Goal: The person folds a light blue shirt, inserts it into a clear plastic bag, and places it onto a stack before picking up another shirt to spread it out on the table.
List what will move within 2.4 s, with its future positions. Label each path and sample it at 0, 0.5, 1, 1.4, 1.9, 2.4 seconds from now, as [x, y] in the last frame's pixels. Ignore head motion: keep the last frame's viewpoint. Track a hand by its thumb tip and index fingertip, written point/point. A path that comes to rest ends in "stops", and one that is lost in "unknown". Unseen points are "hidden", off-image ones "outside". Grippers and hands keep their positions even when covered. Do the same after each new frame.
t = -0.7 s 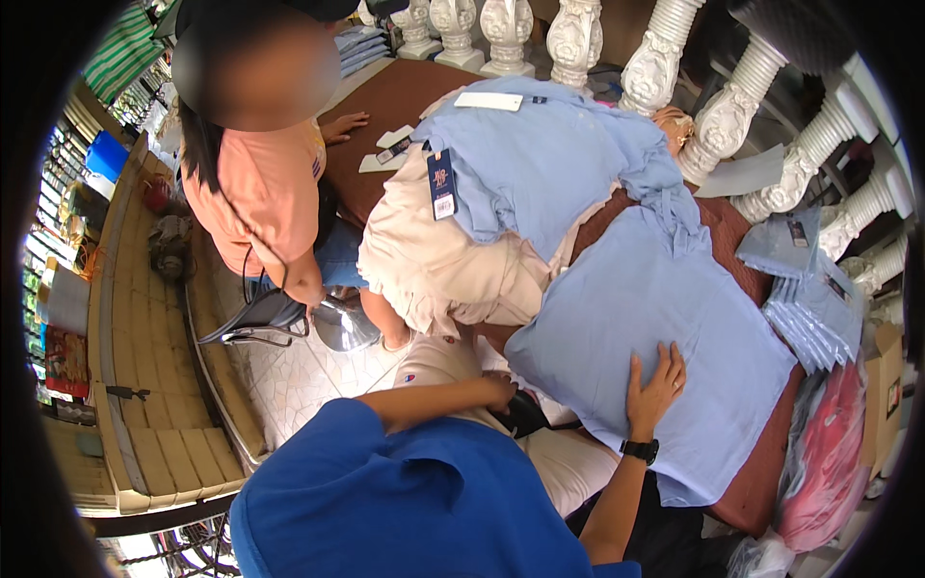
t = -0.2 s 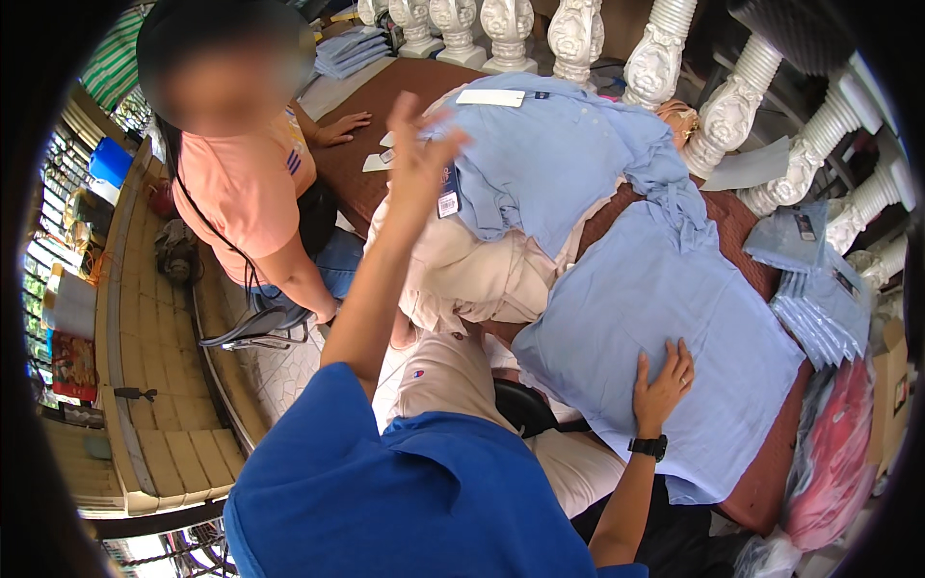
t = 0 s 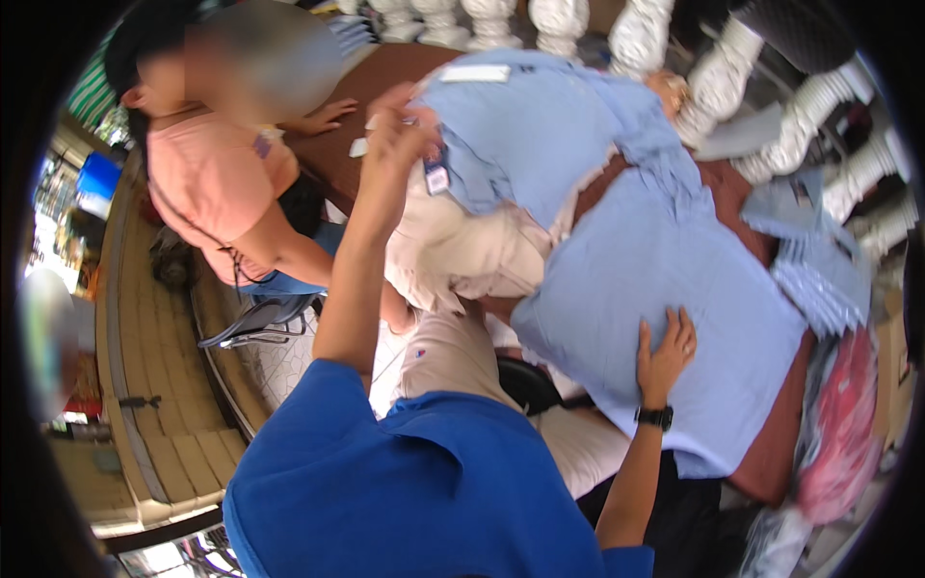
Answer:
left hand: [436, 122]/[433, 101] [519, 395]/[536, 362] [524, 414]/[532, 398] [539, 413]/[545, 395] [517, 321]/[531, 314] [317, 112]/[283, 112]

